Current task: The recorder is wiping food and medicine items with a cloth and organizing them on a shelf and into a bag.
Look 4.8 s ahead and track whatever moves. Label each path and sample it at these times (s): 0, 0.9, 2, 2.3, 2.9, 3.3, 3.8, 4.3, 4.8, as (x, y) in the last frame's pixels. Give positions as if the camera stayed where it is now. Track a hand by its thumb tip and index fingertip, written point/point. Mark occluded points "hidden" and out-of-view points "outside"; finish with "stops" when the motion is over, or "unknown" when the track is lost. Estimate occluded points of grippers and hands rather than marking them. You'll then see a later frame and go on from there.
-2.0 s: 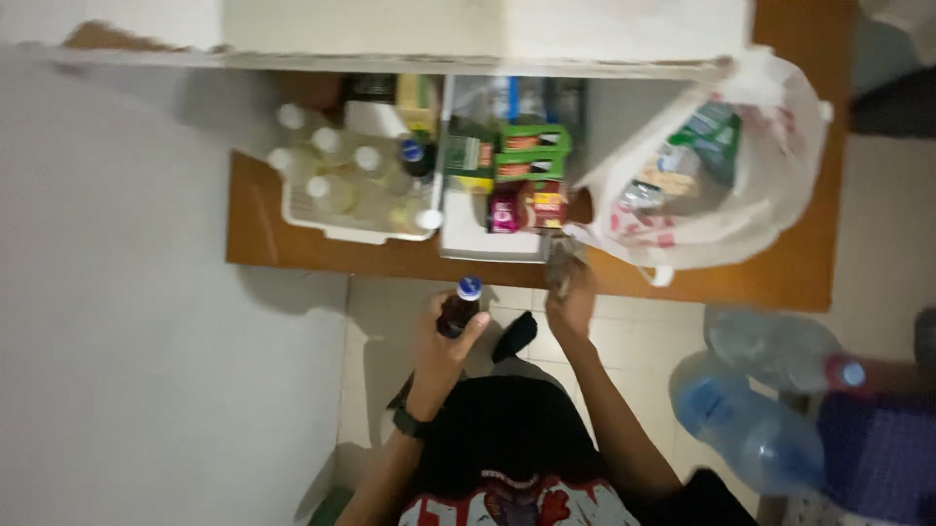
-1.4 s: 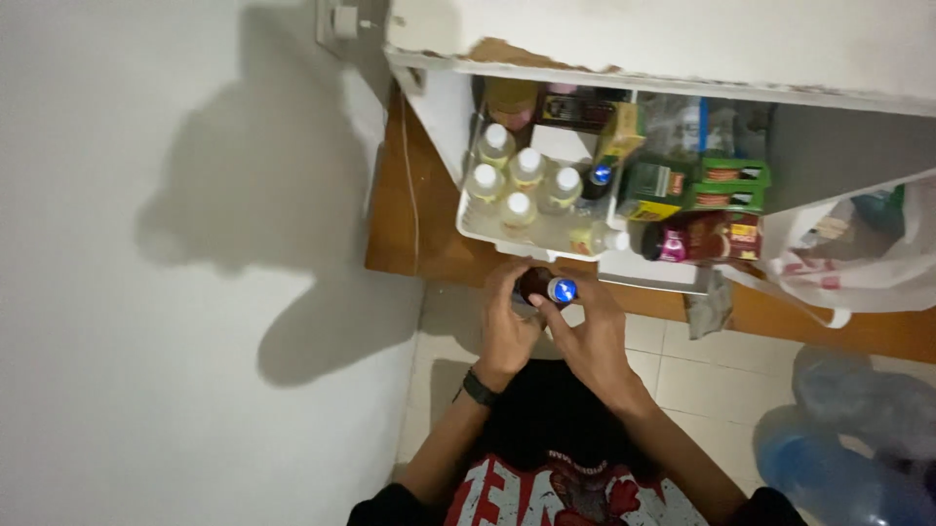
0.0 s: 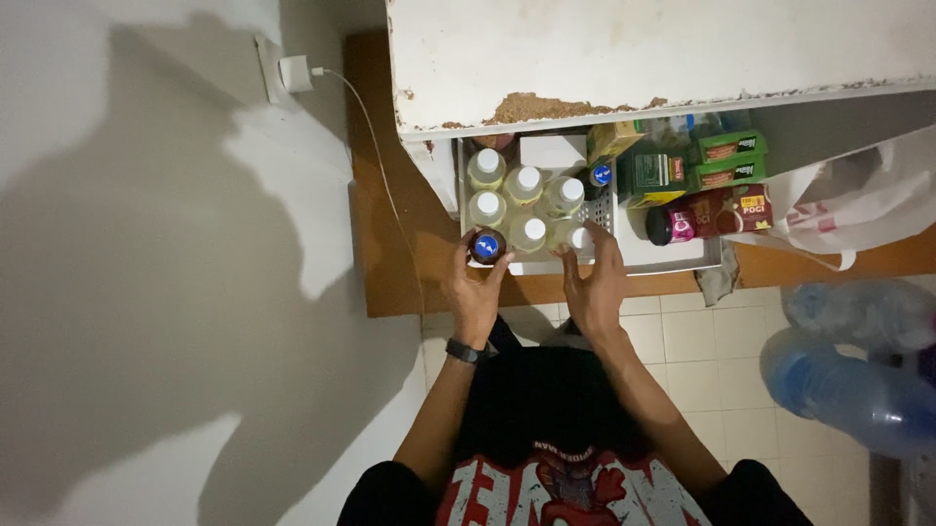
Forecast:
brown glass bottle with blue cap: (487, 247) (485, 247) (512, 250) stops
green Energen sachet: hidden hidden hidden hidden hidden hidden (904, 139) (931, 150) outside
white bag with pink print: (856, 202) (856, 202) (856, 202) (918, 145) (877, 145) (865, 156) (900, 139) (881, 156) (881, 156)
left hand: (508, 258)/(475, 234) (509, 254)/(466, 225) (716, 304)/(711, 291) (880, 289)/(894, 251) (875, 247)/(848, 211) (897, 163)/(868, 131) (921, 148)/(883, 131) (935, 151)/(881, 132) outside
right hand: (565, 245)/(591, 223) (555, 245)/(587, 212) (791, 280)/(800, 262) (911, 238)/(907, 206) (935, 182)/(926, 181) (887, 132)/(900, 98) (913, 159)/(918, 137) outside/(934, 155) outside

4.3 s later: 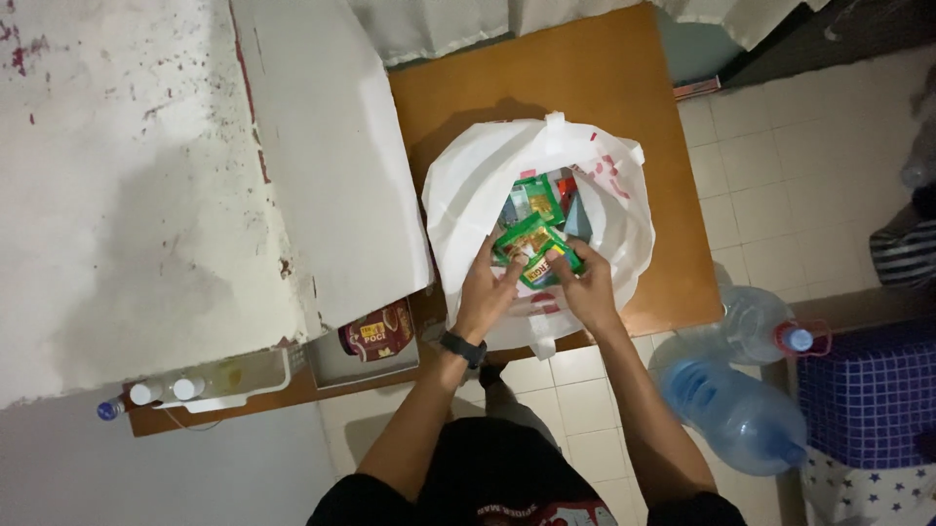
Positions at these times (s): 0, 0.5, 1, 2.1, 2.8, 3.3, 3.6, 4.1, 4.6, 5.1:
small grey cloth: (451, 345) (449, 341) (448, 336) (171, 507) (216, 505) (180, 504) (254, 435) (201, 466) (187, 476) (178, 467)
green Energen sachet: (537, 250) (482, 301) (322, 425) (196, 499) (263, 491) (232, 507) (228, 522) (213, 512) (250, 483) (221, 491)
left hand: (524, 258)/(501, 230) (477, 311)/(460, 316) (307, 432)/(298, 431) (126, 499)/(183, 455) (213, 456)/(242, 459) (163, 483)/(220, 466) (193, 513)/(243, 477) (195, 508)/(250, 474) (178, 485)/(248, 441) (147, 497)/(225, 442)
right hand: (550, 254)/(548, 252) (546, 333)/(548, 325) (428, 373)/(434, 344) outside outside outside (253, 487)/(247, 450) (187, 522)/(183, 505) outside/(177, 488) outside/(161, 498)

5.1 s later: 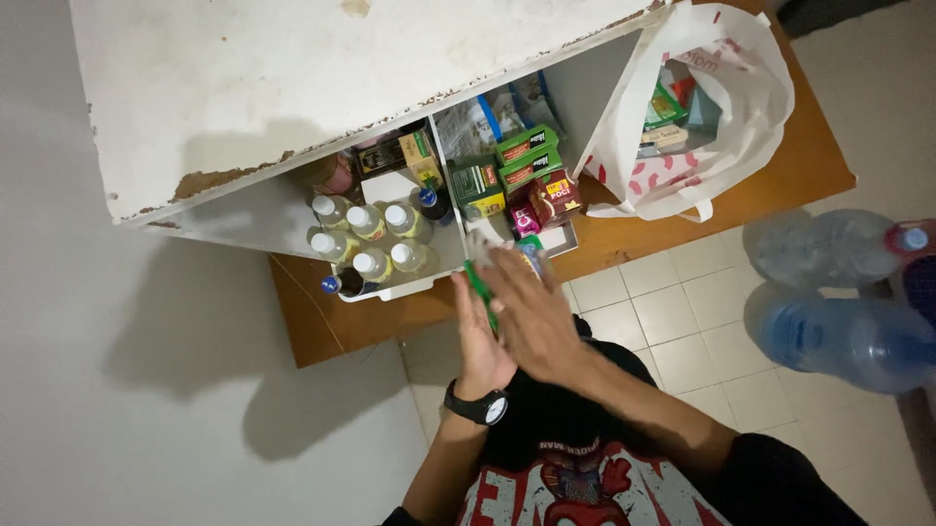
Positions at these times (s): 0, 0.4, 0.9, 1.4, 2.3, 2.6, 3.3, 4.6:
small grey cloth: (483, 245) (486, 256) (489, 268) (493, 271) (498, 276) hidden hidden (531, 242)
green Energen sachet: (505, 285) (500, 284) (492, 327) (506, 326) (495, 302) (520, 288) (510, 299) (529, 307)
left hand: (452, 282)/(493, 253) (479, 281)/(494, 266) (466, 283)/(512, 253) (465, 289)/(524, 275) (448, 263)/(513, 268) (500, 289)/(522, 283) (471, 287)/(515, 261) (502, 287)/(533, 270)
right hand: (498, 299)/(485, 257) (542, 255)/(530, 244) (496, 303)/(494, 280) (516, 262)/(507, 251) (531, 328)/(502, 295) (547, 282)/(547, 290) (522, 277)/(521, 235) (547, 282)/(556, 230)

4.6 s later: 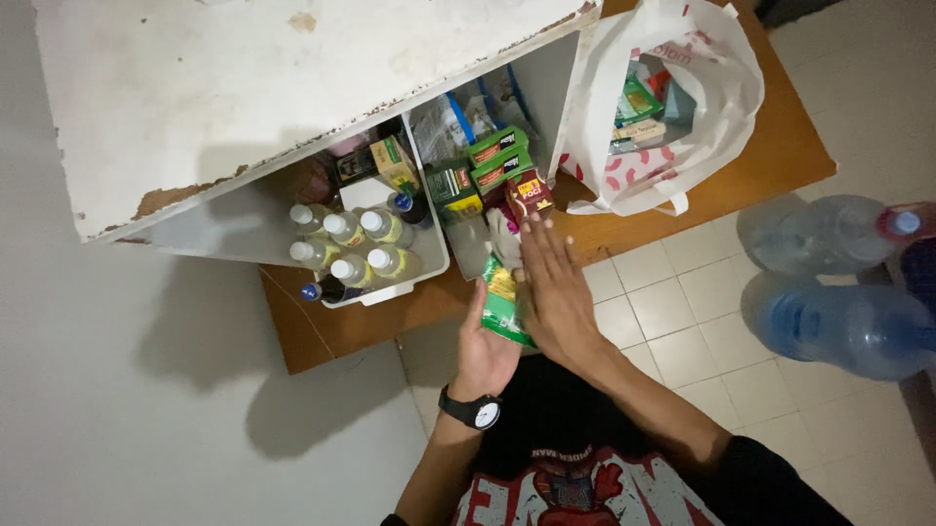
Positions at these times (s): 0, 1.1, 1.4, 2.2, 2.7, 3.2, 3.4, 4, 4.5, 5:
small grey cloth: (505, 238) (600, 284) (530, 259) (572, 245) (582, 249) stops
green Energen sachet: (505, 302) (544, 302) (540, 293) (506, 297) (459, 273) (433, 226) (427, 223) (437, 244) stops
green Energen sachet: (636, 101) (636, 101) (636, 101) (636, 101) (636, 101) (636, 101) (636, 101) (636, 101) (636, 101) (649, 81)
left hand: (477, 284)/(509, 266) (530, 294)/(540, 291) (529, 285)/(537, 270) (498, 299)/(500, 294) (410, 286)/(399, 270) (405, 257)/(417, 243) (395, 252)/(411, 236) (416, 262)/(406, 239) (578, 235)/(580, 226) (687, 148)/(678, 126)
right hand: (521, 277)/(528, 225) (557, 282)/(572, 284) (569, 293)/(552, 269) (574, 257)/(569, 243) (468, 277)/(472, 276) (417, 241)/(428, 242) (403, 236)/(414, 235) (422, 251)/(429, 241) (634, 181)/(639, 175) (661, 113)/(658, 88)

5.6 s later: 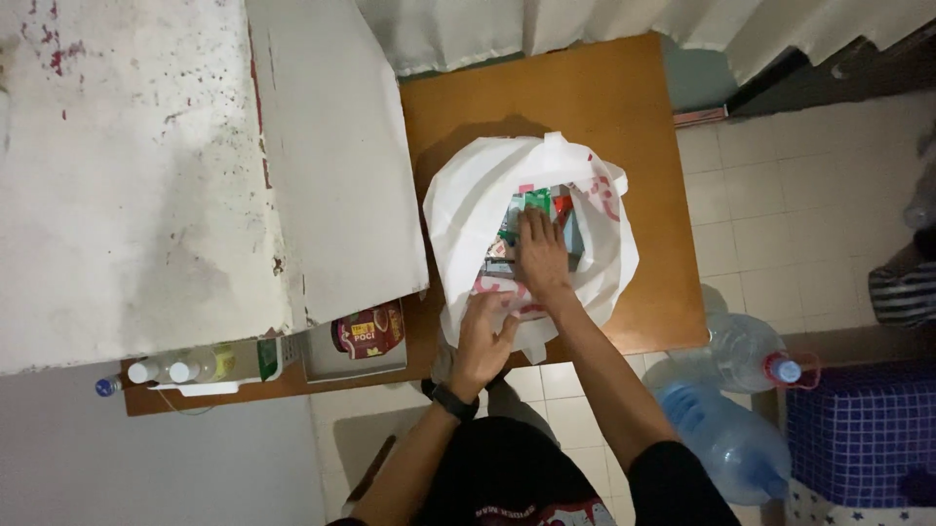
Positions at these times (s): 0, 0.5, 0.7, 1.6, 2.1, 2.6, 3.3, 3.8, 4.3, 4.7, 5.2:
small grey cloth: (443, 358) (443, 358) (443, 358) (448, 379) (436, 342) hidden hidden hidden (251, 444) hidden hidden
green Energen sachet: (526, 212) (529, 221) (525, 230) (379, 385) (296, 440) (302, 469) (247, 504) (259, 503) (305, 458) (288, 464) (285, 472)
left hand: (515, 316)/(510, 293) (517, 320)/(512, 298) (516, 319)/(507, 297) (360, 412)/(367, 402) (239, 472)/(268, 446) (201, 509)/(248, 481) outside/(228, 490) outside/(244, 477) (190, 495)/(259, 450) (197, 489)/(257, 464) (201, 504)/(265, 463)
right hand: (516, 244)/(525, 209) (534, 246)/(532, 226) (543, 247)/(544, 239) (434, 405)/(437, 387) (417, 379)/(423, 354) outside outside/(176, 522) outside/(216, 495) outside/(224, 488) (262, 522)/(291, 463) (244, 522)/(236, 483)

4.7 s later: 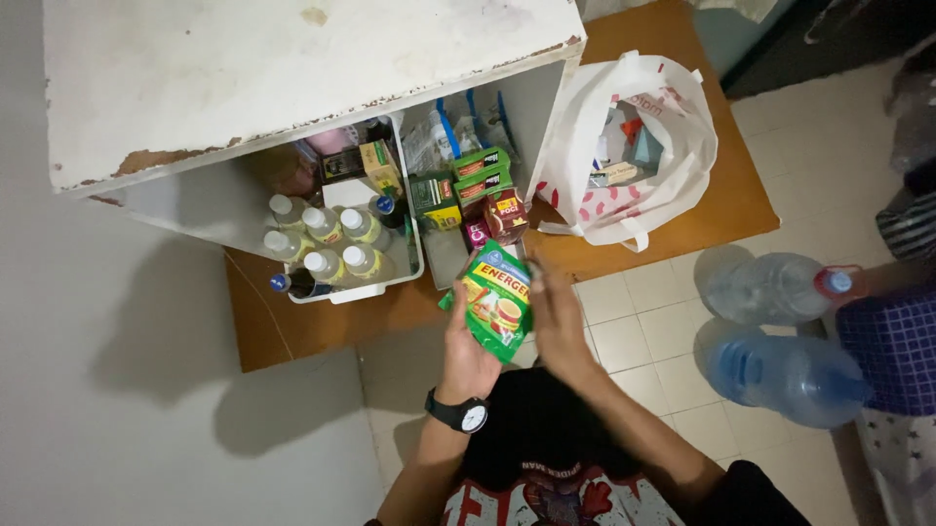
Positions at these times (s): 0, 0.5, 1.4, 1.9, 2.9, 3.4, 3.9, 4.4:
small grey cloth: hidden hidden (474, 276) (494, 280) (527, 248) (557, 285) (545, 255) (529, 262)
green Energen sachet: (494, 300) (495, 306) (498, 298) (476, 301) (495, 293) (508, 312) (455, 333) (385, 272)
left hand: (454, 284)/(495, 266) (466, 288)/(499, 269) (450, 286)/(499, 255) (453, 281)/(502, 273) (469, 290)/(507, 273) (464, 305)/(498, 290) (445, 350)/(457, 338) (415, 320)/(371, 272)
right hand: (532, 283)/(535, 248) (514, 289)/(502, 256) (464, 338)/(463, 289) (497, 339)/(486, 304) (523, 295)/(509, 259) (571, 275)/(564, 266) (534, 279)/(532, 274) (403, 273)/(409, 269)

